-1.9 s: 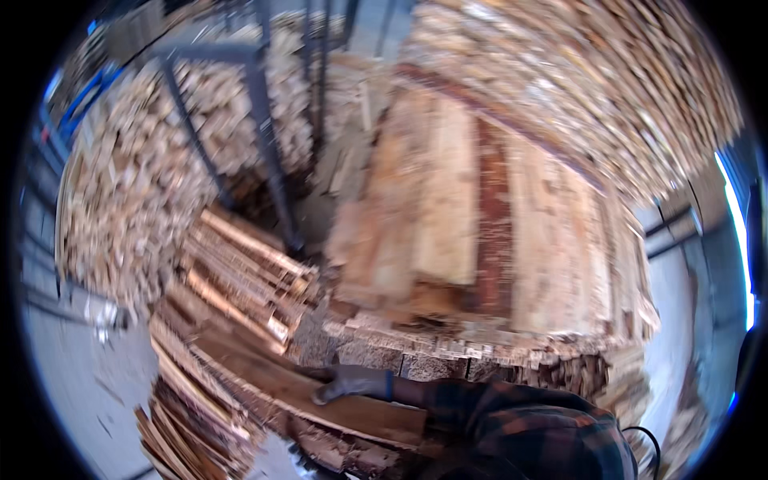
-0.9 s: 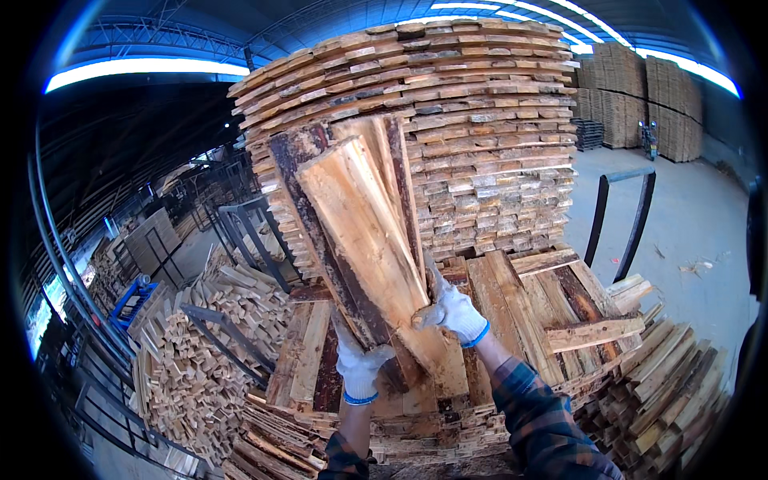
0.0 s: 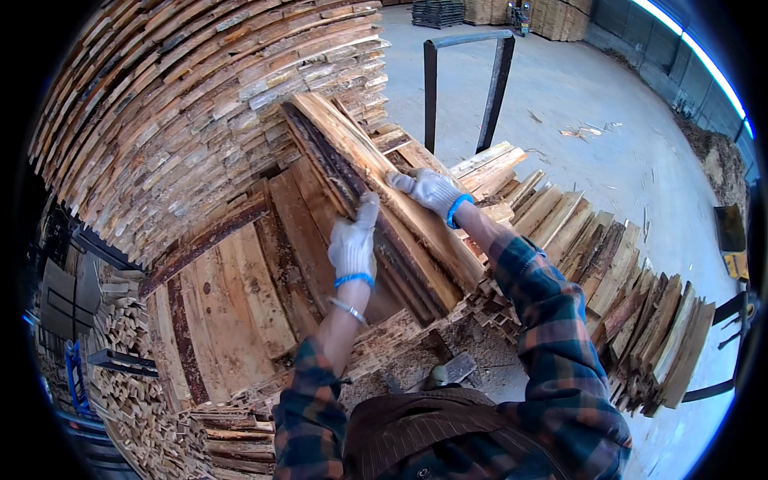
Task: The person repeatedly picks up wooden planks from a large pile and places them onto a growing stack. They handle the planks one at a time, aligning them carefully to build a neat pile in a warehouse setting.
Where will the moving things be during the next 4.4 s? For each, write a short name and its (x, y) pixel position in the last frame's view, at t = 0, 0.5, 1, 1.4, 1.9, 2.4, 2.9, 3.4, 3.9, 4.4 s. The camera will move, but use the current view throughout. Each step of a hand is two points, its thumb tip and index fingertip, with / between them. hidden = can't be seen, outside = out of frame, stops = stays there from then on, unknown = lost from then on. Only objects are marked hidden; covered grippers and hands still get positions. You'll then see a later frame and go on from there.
orange plank with dark bark edge: hidden hidden hidden hidden (349, 225) (215, 270) (216, 359) (227, 361) (216, 330) (235, 347)
left hand: (372, 196)/(355, 228) (362, 211)/(343, 224) (357, 212)/(347, 221) (401, 208)/(345, 199) (354, 216)/(333, 211) (244, 309)/(226, 279) (169, 473)/(169, 466) (146, 388)/(143, 383) (210, 359)/(182, 327) (195, 380)/(189, 368)
right hand: (383, 178)/(402, 181) (426, 191)/(431, 173) (367, 210)/(381, 176) (445, 185)/(446, 156) (455, 175)/(448, 164) (291, 325)/(259, 273) (256, 369)/(224, 352) (250, 368)/(224, 355) (254, 333)/(227, 307) (265, 358)/(244, 338)

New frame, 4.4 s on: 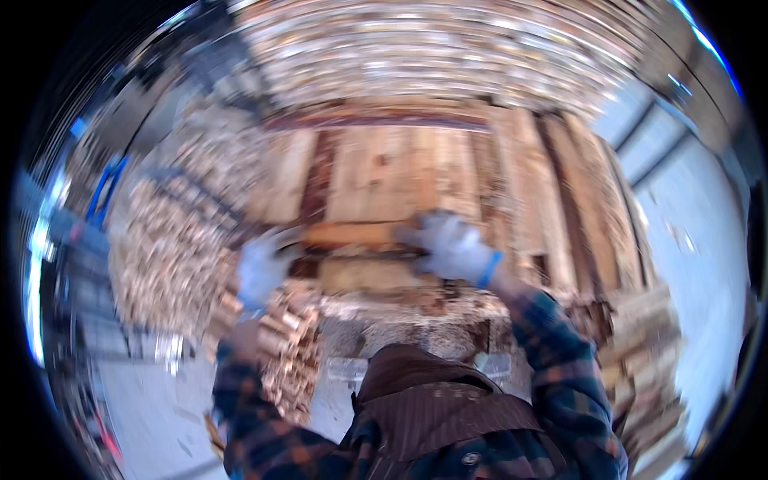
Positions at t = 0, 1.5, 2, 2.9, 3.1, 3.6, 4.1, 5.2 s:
bundle of wooden planks: hidden (570, 201) (526, 182) hidden hidden hidden hidden hidden
dark brown plank: (626, 210) (626, 210) (626, 210) (626, 210) (626, 210) (626, 210) (622, 198) (626, 190)
orange plank with dark bark edge: (342, 236) (253, 242) stops
narrow tan plank: hidden hidden hidden (349, 189) (341, 198) (346, 196) (333, 193) (318, 196)
tan plank with brown bark side: hidden hidden hidden (583, 210) (571, 198) (595, 191) (562, 192) (562, 192)
left hand: (295, 251)/(296, 234) (567, 179)/(533, 173) (533, 144)/(507, 131) (352, 188)/(328, 174) (342, 195)/(316, 188) (360, 189)/(328, 177) (347, 191)/(318, 176) (322, 195)/(300, 179)
right hand: (418, 266)/(403, 234) (571, 189)/(589, 174) (543, 150)/(532, 136) (579, 201)/(569, 180) (570, 210)/(564, 185) (595, 181)/(594, 168) (616, 187)/(624, 178) (619, 204)/(616, 204)

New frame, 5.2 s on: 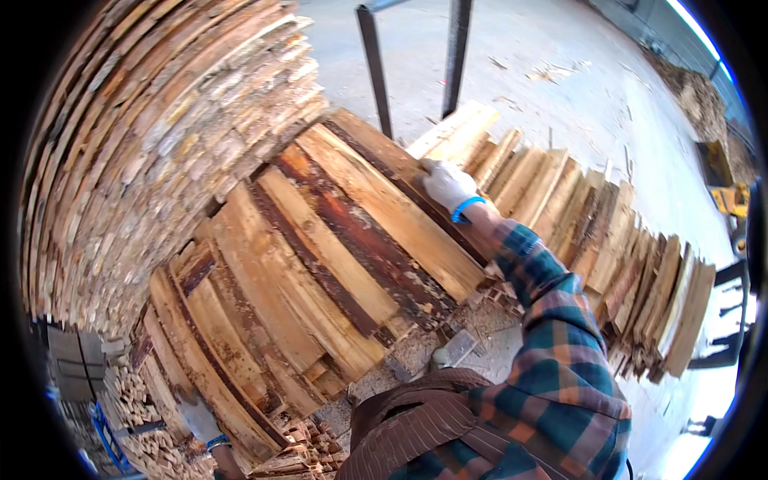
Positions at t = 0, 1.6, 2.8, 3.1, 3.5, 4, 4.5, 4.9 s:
orange plank with reddish bark strip: (210, 366) (210, 366) (210, 366) (210, 366) (210, 366) (220, 363) (326, 214) (289, 189)
wide pale plank: (426, 186) (415, 300) (390, 324) (372, 305) (355, 311) stops
left hand: (192, 390)/(175, 388) (196, 371)/(172, 366) (199, 371)/(173, 367) (198, 376)/(173, 372) (199, 379)/(173, 378) (190, 373)/(176, 372) (195, 375)/(174, 375) (198, 384)/(174, 383)
right hand: (421, 174)/(422, 170) (418, 292)/(476, 283) (403, 363)/(398, 295) (413, 298)/(356, 293) (375, 313)/(335, 303) (206, 366)/(199, 318) (357, 215)/(306, 197) (308, 182)/(275, 175)

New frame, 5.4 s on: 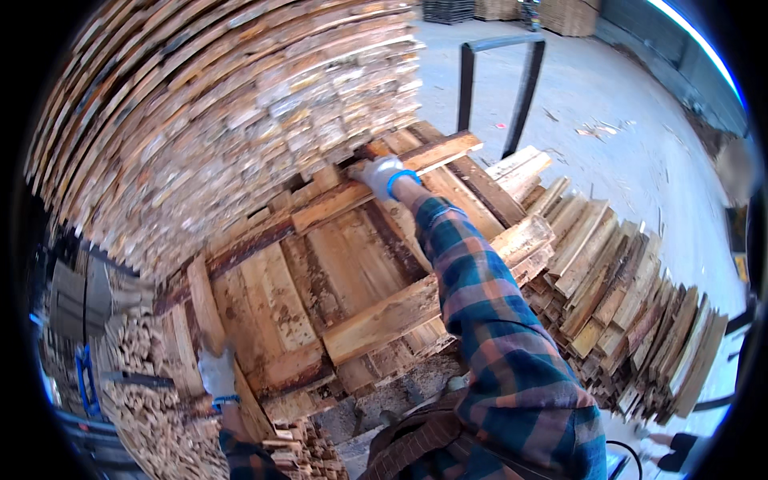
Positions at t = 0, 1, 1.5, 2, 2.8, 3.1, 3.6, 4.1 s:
narrow tan plank: (221, 348) (235, 345) (234, 343) (227, 343) (231, 346) (234, 342) (185, 347) (170, 333)
orange plank with reddish bark strip: (386, 180) (392, 173) (397, 169) (387, 198) (367, 206) (368, 199) stops
left hand: (231, 339)/(203, 331) (239, 331)/(208, 326) (241, 327)/(210, 322) (236, 336)/(205, 327) (238, 334)/(209, 331) (228, 328)/(212, 327) (192, 342)/(173, 337) (176, 329)/(163, 333)
right hand: (380, 184)/(357, 172) (403, 173)/(369, 164) (407, 172)/(373, 159) (393, 196)/(358, 187) (358, 244)/(317, 222) (349, 366)/(308, 338) (338, 369)/(302, 339) (327, 380)/(297, 341)

